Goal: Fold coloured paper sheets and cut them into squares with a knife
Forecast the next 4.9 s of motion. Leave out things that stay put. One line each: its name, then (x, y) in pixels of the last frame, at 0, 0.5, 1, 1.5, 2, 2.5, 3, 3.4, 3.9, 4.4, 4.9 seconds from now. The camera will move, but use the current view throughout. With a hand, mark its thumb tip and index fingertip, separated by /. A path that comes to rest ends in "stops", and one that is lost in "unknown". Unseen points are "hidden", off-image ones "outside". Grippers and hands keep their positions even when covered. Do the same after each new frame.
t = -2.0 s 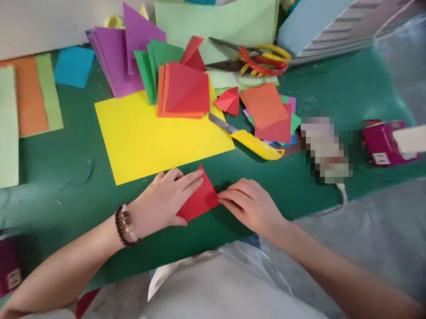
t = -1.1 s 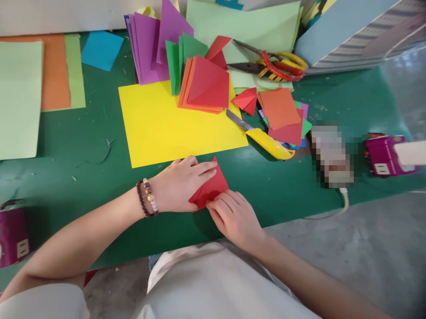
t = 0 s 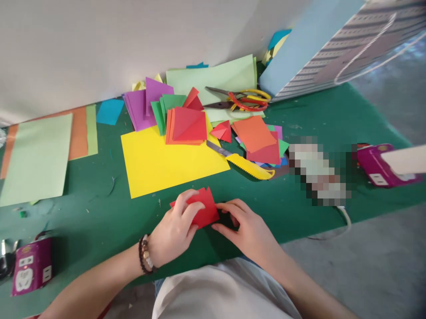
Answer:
red paper sheet: (200, 208) (190, 196) (199, 202) (195, 194) (196, 191) (200, 183) (172, 181) (168, 176) (149, 177) (163, 179) (163, 179)
yellow utility knife: (241, 162) (241, 162) (241, 162) (241, 162) (241, 162) (241, 162) (241, 162) (234, 160) (210, 163) (214, 160) (214, 160)
left hand: (190, 222)/(204, 209) (187, 206)/(166, 185) (191, 182)/(193, 191) (180, 184)/(191, 187) (175, 237)/(181, 184) (189, 230)/(189, 180) (163, 174)/(160, 168) (164, 172)/(160, 162) (142, 175)/(140, 166) (161, 173)/(152, 169) (161, 174)/(153, 170)
right hand: (216, 222)/(216, 209) (205, 190)/(202, 190) (205, 182)/(204, 187) (206, 184)/(204, 188) (212, 176)/(206, 182) (211, 172)/(208, 173) (239, 145)/(237, 136) (242, 165)/(239, 155) (213, 163)/(207, 156) (211, 162)/(206, 153) (213, 161)/(209, 152)

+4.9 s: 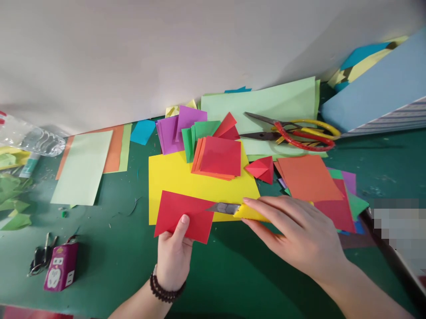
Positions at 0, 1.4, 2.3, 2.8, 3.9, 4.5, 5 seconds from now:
red paper sheet: (186, 216) (182, 215) (191, 218) (192, 219) (209, 233) stops
yellow utility knife: (252, 212) (255, 211) (251, 215) (251, 212) (268, 217) (261, 211) (263, 210)
left hand: (185, 214)/(177, 201) (184, 215)/(175, 200) (189, 216)/(179, 198) (191, 215)/(183, 201) (206, 239)/(207, 220) (208, 229)/(210, 216) (207, 229)/(208, 215)
right hand: (249, 212)/(247, 202) (254, 212)/(255, 201) (246, 217)/(244, 206) (249, 212)/(247, 201) (262, 215)/(256, 207) (259, 210)/(251, 199) (260, 209)/(255, 199)

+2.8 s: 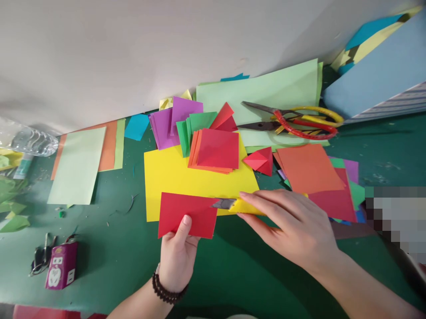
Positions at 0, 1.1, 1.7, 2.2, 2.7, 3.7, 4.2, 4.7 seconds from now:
red paper sheet: (188, 215) (205, 230) (206, 230) (204, 232) (203, 229) (206, 233) (203, 234) (207, 231)
yellow utility knife: (248, 206) (265, 210) (259, 205) (261, 204) (261, 204) (255, 205) (260, 203) (253, 208)
left hand: (186, 212)/(179, 197) (201, 236)/(204, 216) (204, 226)/(207, 212) (203, 225)/(204, 211) (203, 225)/(204, 209) (207, 228)/(209, 215) (204, 229)/(206, 216) (211, 232)/(215, 217)
right hand: (246, 206)/(243, 195) (260, 209)/(253, 201) (256, 204)/(248, 193) (257, 202)/(252, 193) (259, 203)/(253, 195) (251, 206)/(246, 196) (257, 203)/(251, 194) (250, 209)/(241, 200)

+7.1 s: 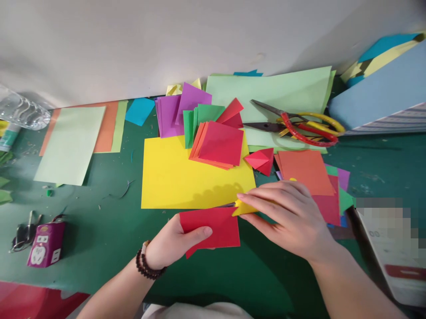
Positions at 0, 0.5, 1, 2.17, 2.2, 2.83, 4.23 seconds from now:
left hand: (214, 227)/(218, 215) (210, 225)/(217, 217) (210, 231)/(216, 219) (207, 221)/(217, 214) stops

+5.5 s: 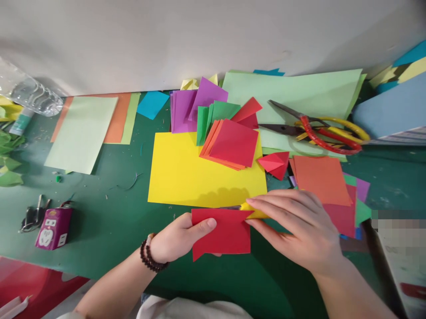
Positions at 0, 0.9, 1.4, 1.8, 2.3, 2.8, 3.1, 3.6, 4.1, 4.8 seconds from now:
red paper sheet: (221, 231) (224, 232) (223, 232) (227, 235) (228, 237) (227, 237) (227, 237) (218, 235) (210, 229) (248, 225)
yellow utility knife: (255, 210) (246, 212) (252, 208) (244, 211) (241, 214) (266, 189) (253, 200) (266, 210) (282, 222) (282, 222)
red paper offcut strip: hidden hidden hidden hidden hidden hidden hidden (244, 208) (342, 165) (342, 165)
left hand: (216, 218)/(229, 232) (219, 217)/(232, 232) (217, 216)/(230, 224) (222, 221)/(235, 226) (223, 225)/(237, 230) unknown
right hand: (250, 211)/(248, 202) (247, 213)/(240, 203) (251, 208)/(248, 201) (251, 212)/(243, 204) (251, 215)/(239, 206) (261, 196)/(262, 184) (256, 200)/(250, 191) (273, 196)/(270, 208) (365, 172)/(373, 168) (330, 193)/(283, 154)

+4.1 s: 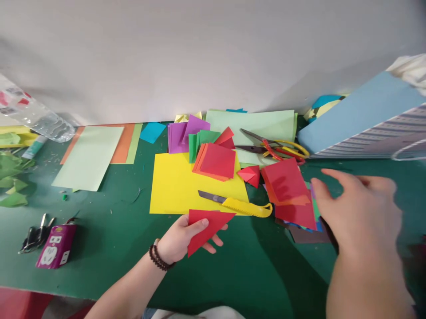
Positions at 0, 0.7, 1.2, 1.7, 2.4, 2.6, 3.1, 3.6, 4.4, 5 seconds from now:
red paper sheet: (206, 227) (226, 208) (233, 210) (231, 212) (239, 209) (237, 201) (233, 197) (228, 161) (228, 196) (213, 198)
left hand: (211, 220)/(221, 220) (226, 220)/(217, 187) (216, 170)/(210, 184) (207, 169)/(199, 187) (198, 166)/(197, 171) (224, 180)/(217, 181) (222, 176)/(215, 181) (208, 151)/(206, 146) (209, 168)/(211, 174) (214, 171)/(211, 173)
right hand: (306, 177)/(310, 174) (255, 178)/(236, 162) (244, 191)/(245, 211) (238, 192)/(240, 210) (265, 182)/(255, 203) (263, 180)/(249, 197) (253, 188)/(255, 200) (246, 168)/(242, 178) (266, 174)/(245, 163) (232, 194)/(220, 191)

